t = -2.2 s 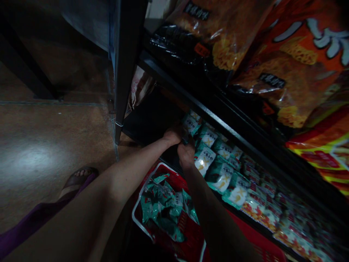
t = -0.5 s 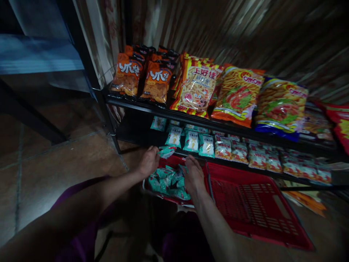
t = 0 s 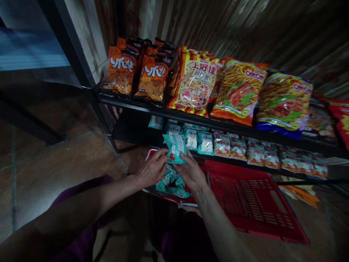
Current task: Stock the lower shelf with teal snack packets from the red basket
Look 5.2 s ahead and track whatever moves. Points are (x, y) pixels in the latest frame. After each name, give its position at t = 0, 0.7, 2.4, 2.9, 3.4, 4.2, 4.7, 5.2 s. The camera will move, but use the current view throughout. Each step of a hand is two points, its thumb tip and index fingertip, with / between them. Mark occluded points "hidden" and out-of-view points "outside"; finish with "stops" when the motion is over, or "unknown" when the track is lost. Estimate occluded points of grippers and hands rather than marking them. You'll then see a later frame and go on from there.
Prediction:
teal snack packet: (175, 148) (168, 151) (173, 153) (171, 146) (172, 147) (160, 147) stops
left hand: (165, 163)/(170, 162) (159, 137)/(156, 138) (166, 156)/(165, 155) (165, 151)/(163, 151) (165, 151)/(164, 150) (154, 135)/(152, 136) stops
right hand: (181, 153)/(182, 147) (171, 155)/(172, 144) unknown

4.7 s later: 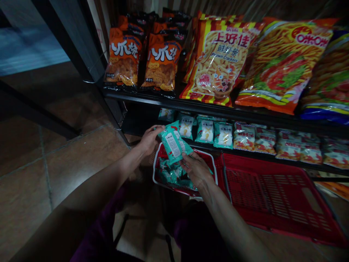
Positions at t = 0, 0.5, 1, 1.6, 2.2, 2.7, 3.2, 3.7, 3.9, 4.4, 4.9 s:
left hand: (166, 128)/(164, 129) (165, 130)/(163, 130) (164, 129)/(164, 130) (158, 127)/(158, 130) stops
right hand: (182, 153)/(185, 154) (180, 154)/(184, 154) (180, 155)/(184, 156) (184, 152)/(188, 155) (181, 153)/(184, 156) (184, 152)/(188, 155) (182, 154)/(187, 156) (183, 153)/(187, 151) (184, 152)/(188, 151) (184, 152)/(189, 148) (183, 153)/(192, 137)

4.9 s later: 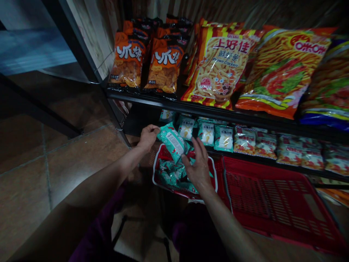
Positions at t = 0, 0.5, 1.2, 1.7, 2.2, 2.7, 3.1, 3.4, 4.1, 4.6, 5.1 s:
teal snack packet: (174, 143) (173, 145) (177, 145) (171, 145) (171, 154) (176, 152) (180, 148) (182, 148) (169, 136) (170, 136) (171, 133)
left hand: (159, 130)/(159, 131) (162, 132)/(161, 133) (168, 130)/(167, 132) (167, 130)/(164, 129) (173, 137)/(171, 138) (174, 141)/(173, 142) (180, 151)/(177, 144) (178, 152)/(177, 142) (168, 139)/(167, 133) (168, 137)/(168, 134) (171, 136)/(168, 134)
right hand: (183, 154)/(193, 139) (175, 159)/(179, 142) (183, 149)/(181, 148) (176, 154)/(177, 151) (185, 144)/(185, 144) (188, 141)/(187, 141) (192, 141)/(189, 140) (193, 140)/(190, 140) (178, 146)/(181, 145) (178, 147)/(182, 142) (175, 147)/(181, 151)

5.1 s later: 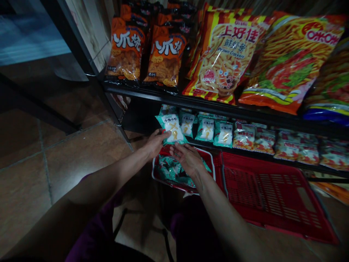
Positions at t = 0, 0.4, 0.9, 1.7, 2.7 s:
teal snack packet: (171, 129) (172, 131) (171, 132) (170, 132) (164, 132)
left hand: (171, 132)/(169, 130) (170, 132)/(171, 131) (168, 131)/(171, 130) (168, 129)/(169, 127) (164, 128)/(163, 126)
right hand: (176, 143)/(181, 147) (176, 144)/(182, 147) (175, 144)/(181, 147) (174, 146)/(179, 148) (170, 147)/(174, 149)

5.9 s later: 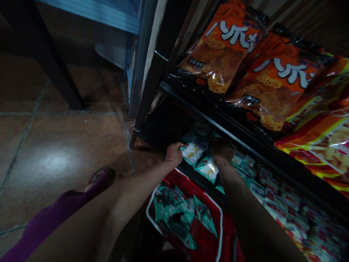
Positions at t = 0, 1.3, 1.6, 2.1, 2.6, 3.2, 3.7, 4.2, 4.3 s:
left hand: (181, 151)/(185, 146) (180, 151)/(184, 149) (181, 151)/(183, 149) (179, 151)/(181, 149) (178, 151)/(181, 150) (178, 152)/(180, 149) (177, 152)/(180, 149) (176, 155)/(180, 152) (185, 164)/(188, 162)

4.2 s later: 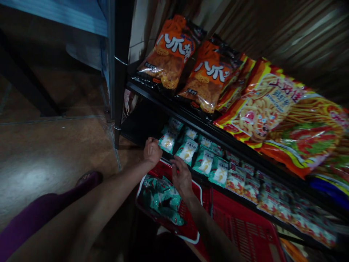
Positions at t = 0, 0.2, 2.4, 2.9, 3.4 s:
red basket with white handles: (170, 200) (170, 200) hidden hidden (149, 198)
left hand: (156, 146)/(159, 143) (163, 152)/(166, 150) (164, 201)/(163, 200) unknown
right hand: (175, 165)/(170, 161) (174, 179)/(169, 176) unknown

